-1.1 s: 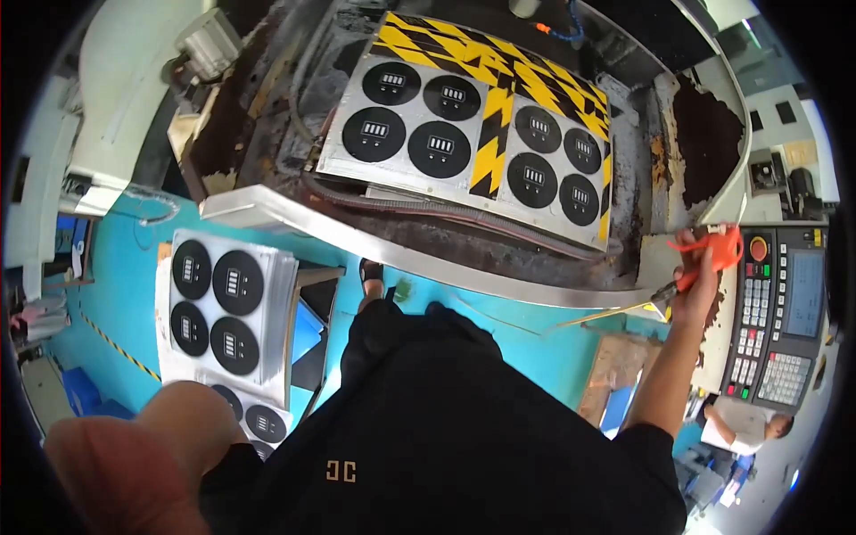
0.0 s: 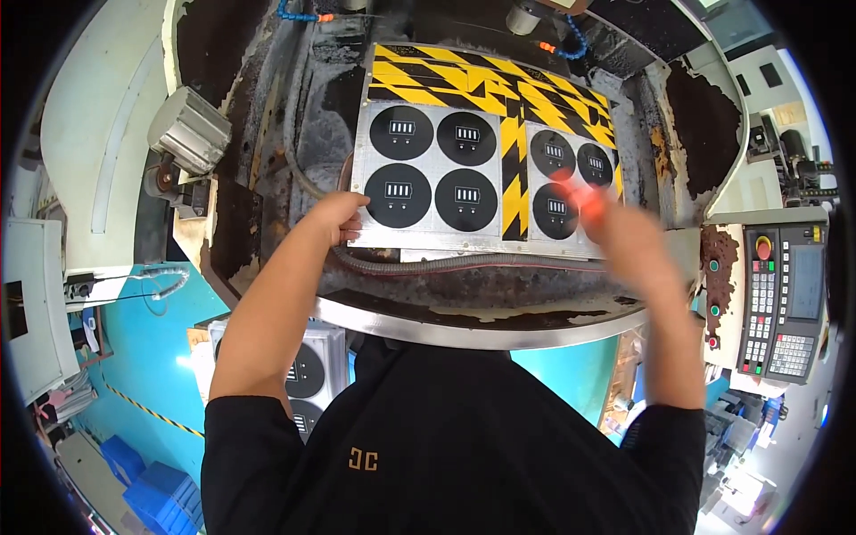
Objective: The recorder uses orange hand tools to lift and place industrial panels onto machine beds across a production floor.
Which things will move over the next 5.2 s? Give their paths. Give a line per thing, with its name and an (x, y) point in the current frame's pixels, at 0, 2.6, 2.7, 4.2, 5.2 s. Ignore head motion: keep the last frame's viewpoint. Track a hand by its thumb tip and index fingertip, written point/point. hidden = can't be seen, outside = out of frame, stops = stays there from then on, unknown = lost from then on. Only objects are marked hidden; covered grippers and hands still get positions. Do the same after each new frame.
orange air blow gun: (580, 197) (624, 290) (594, 309) (631, 256) (673, 310)
left hand: (369, 199)/(363, 203) (353, 199)/(348, 209) (355, 198)/(350, 208) (348, 207)/(350, 212) (339, 211)/(341, 218)
right hand: (590, 226)/(601, 213) (640, 306)/(651, 308) (625, 308)/(637, 306) (625, 273)/(633, 275) (617, 223)/(623, 231)

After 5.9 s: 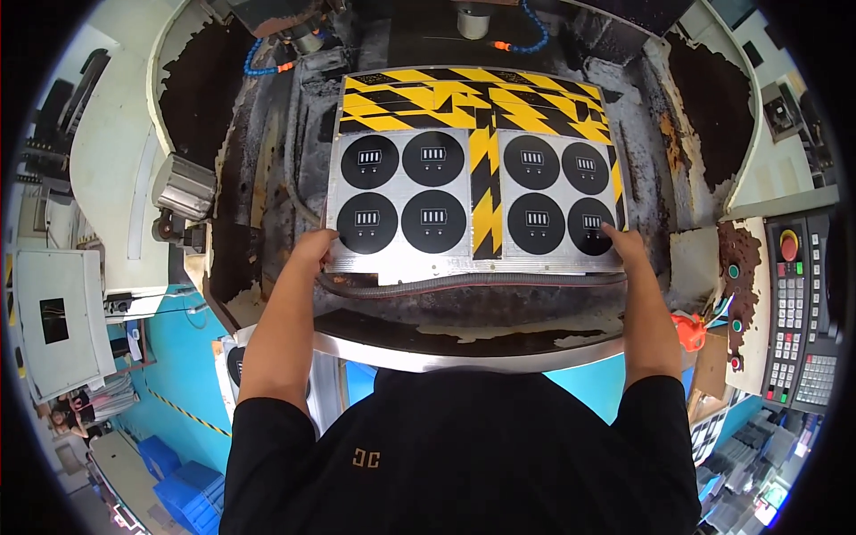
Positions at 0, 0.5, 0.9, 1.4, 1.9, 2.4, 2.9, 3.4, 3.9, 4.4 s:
orange air blow gun: (687, 330) (687, 330) (687, 330) (687, 330) (687, 330) (408, 450) (392, 439) (507, 493) (518, 246) (375, 242)
clear panel with four black discs: (401, 191) (391, 190) (382, 187) (218, 488) (315, 487) (311, 498) hidden hidden hidden hidden
clear panel with four black discs: (562, 193) (468, 135) (393, 180) (218, 472) (321, 474) (309, 475) stops
left hand: (337, 232)/(335, 239) (319, 194)/(347, 207) (334, 208)/(336, 198) (252, 534)/(240, 524) (349, 495)/(335, 496) (400, 461)/(370, 445) (399, 459)/(383, 433) (294, 429)/(288, 416) (300, 376)/(275, 364) (304, 379)/(277, 366)
right hand: (605, 226)/(616, 236) (558, 188)/(562, 175) (473, 224)/(489, 205) (640, 192)/(647, 165) (698, 236)/(699, 218) (428, 381)/(419, 402) (420, 436)/(426, 413) outside/(501, 523) (521, 274)/(549, 265) (391, 259)/(404, 248)

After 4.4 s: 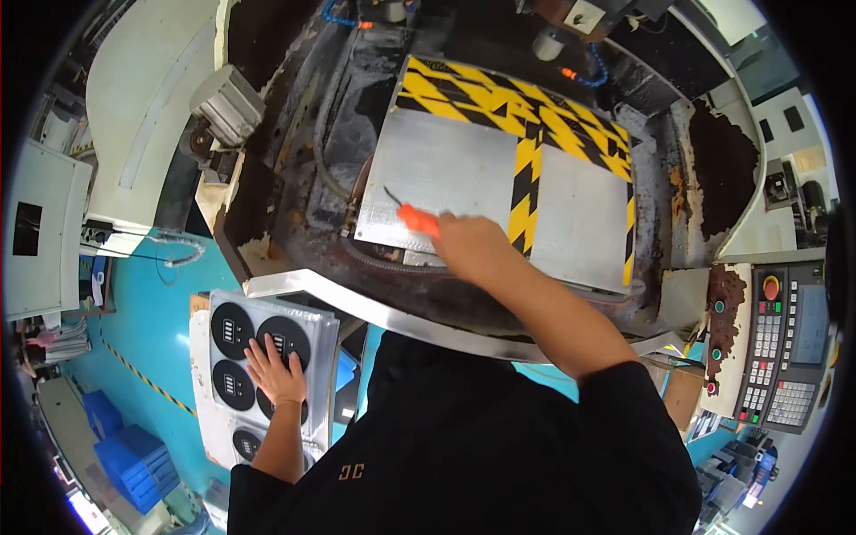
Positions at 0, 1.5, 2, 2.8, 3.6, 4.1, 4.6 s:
orange air blow gun: (419, 221) (637, 276) (624, 228) (521, 310) (533, 198) (582, 310) (660, 358)
left hand: (293, 354)/(265, 335) (281, 353)/(258, 336) (284, 355)/(259, 336) (287, 356)/(263, 337) (292, 362)/(266, 340) (242, 386)/(228, 379) (223, 391)/(219, 387)
right hand: (440, 239)/(451, 231) (638, 296)/(646, 300) (622, 248)/(627, 254) (541, 333)/(551, 325) (525, 223)/(533, 232) (585, 336)/(593, 324) (566, 372)/(562, 367)

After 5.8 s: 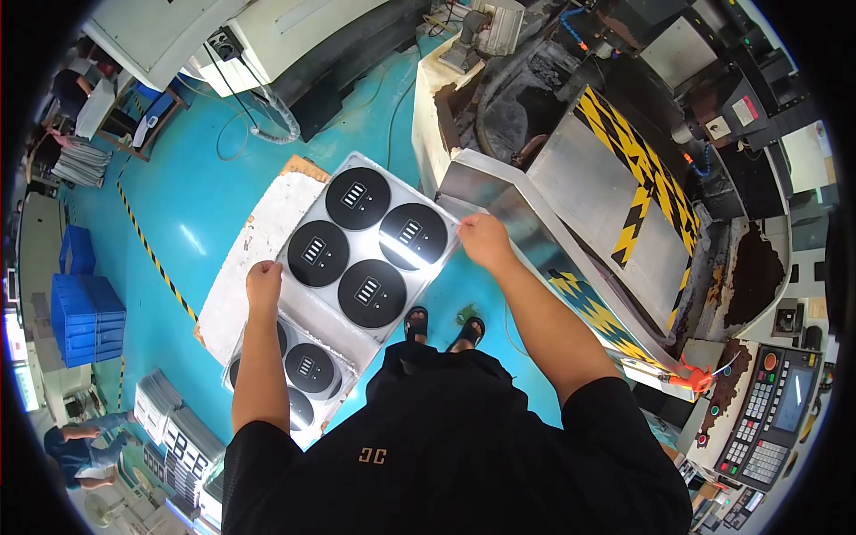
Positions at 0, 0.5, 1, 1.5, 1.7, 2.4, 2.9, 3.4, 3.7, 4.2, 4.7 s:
clear panel with four black discs: (365, 243) (365, 243) (427, 213) (691, 258) (683, 262) (648, 265) (660, 260) stops
clear panel with four black discs: hidden hidden (357, 249) (337, 251) (332, 250) (321, 261) (344, 254) (599, 128) (620, 180) (593, 181) (593, 182)
left hand: (277, 266)/(276, 267) (277, 265)/(273, 264) (272, 268)/(270, 266) (267, 261)/(268, 271) (270, 256)/(264, 267) (266, 264)/(262, 274) (241, 255)/(241, 257) outside (579, 135)/(598, 119) (526, 173)/(556, 162) (528, 173)/(556, 163)
right hand: (459, 226)/(463, 226) (453, 212)/(456, 216) (540, 229)/(537, 204) (711, 317)/(714, 313) (703, 311)/(705, 308) (670, 300)/(675, 301) (651, 252)/(655, 244) (651, 216)/(632, 192) (647, 226)/(645, 220) (618, 227)/(617, 221) (618, 229)/(616, 224)

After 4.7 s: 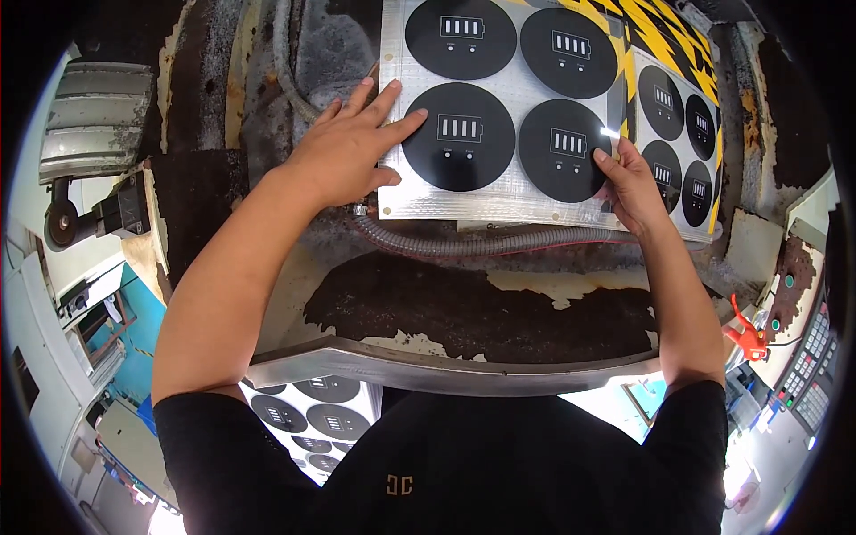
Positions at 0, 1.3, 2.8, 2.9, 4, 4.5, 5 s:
left hand: (386, 171)/(420, 113) (386, 173)/(420, 111) (390, 190)/(426, 107) (387, 190)/(425, 107) (384, 180)/(422, 98) (500, 152)/(529, 101) (613, 193)/(635, 150)
right hand: (598, 151)/(591, 133) (597, 149)/(591, 136) (606, 150)/(603, 145) (602, 153)/(608, 139) (584, 172)/(613, 120) unknown

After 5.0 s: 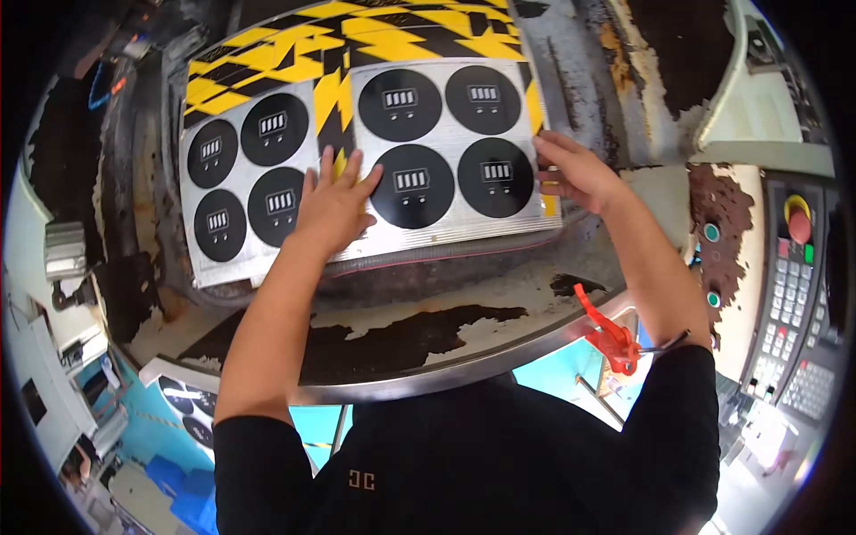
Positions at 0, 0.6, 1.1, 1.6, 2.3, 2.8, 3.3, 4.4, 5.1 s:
right hand: (533, 142)/(535, 139) (531, 157)/(527, 147) (533, 157)/(527, 148) (533, 157)/(527, 150) (531, 159)/(526, 150) (533, 156)/(529, 148) (521, 172)/(534, 126) (526, 172)/(536, 126) (658, 177)/(670, 159)

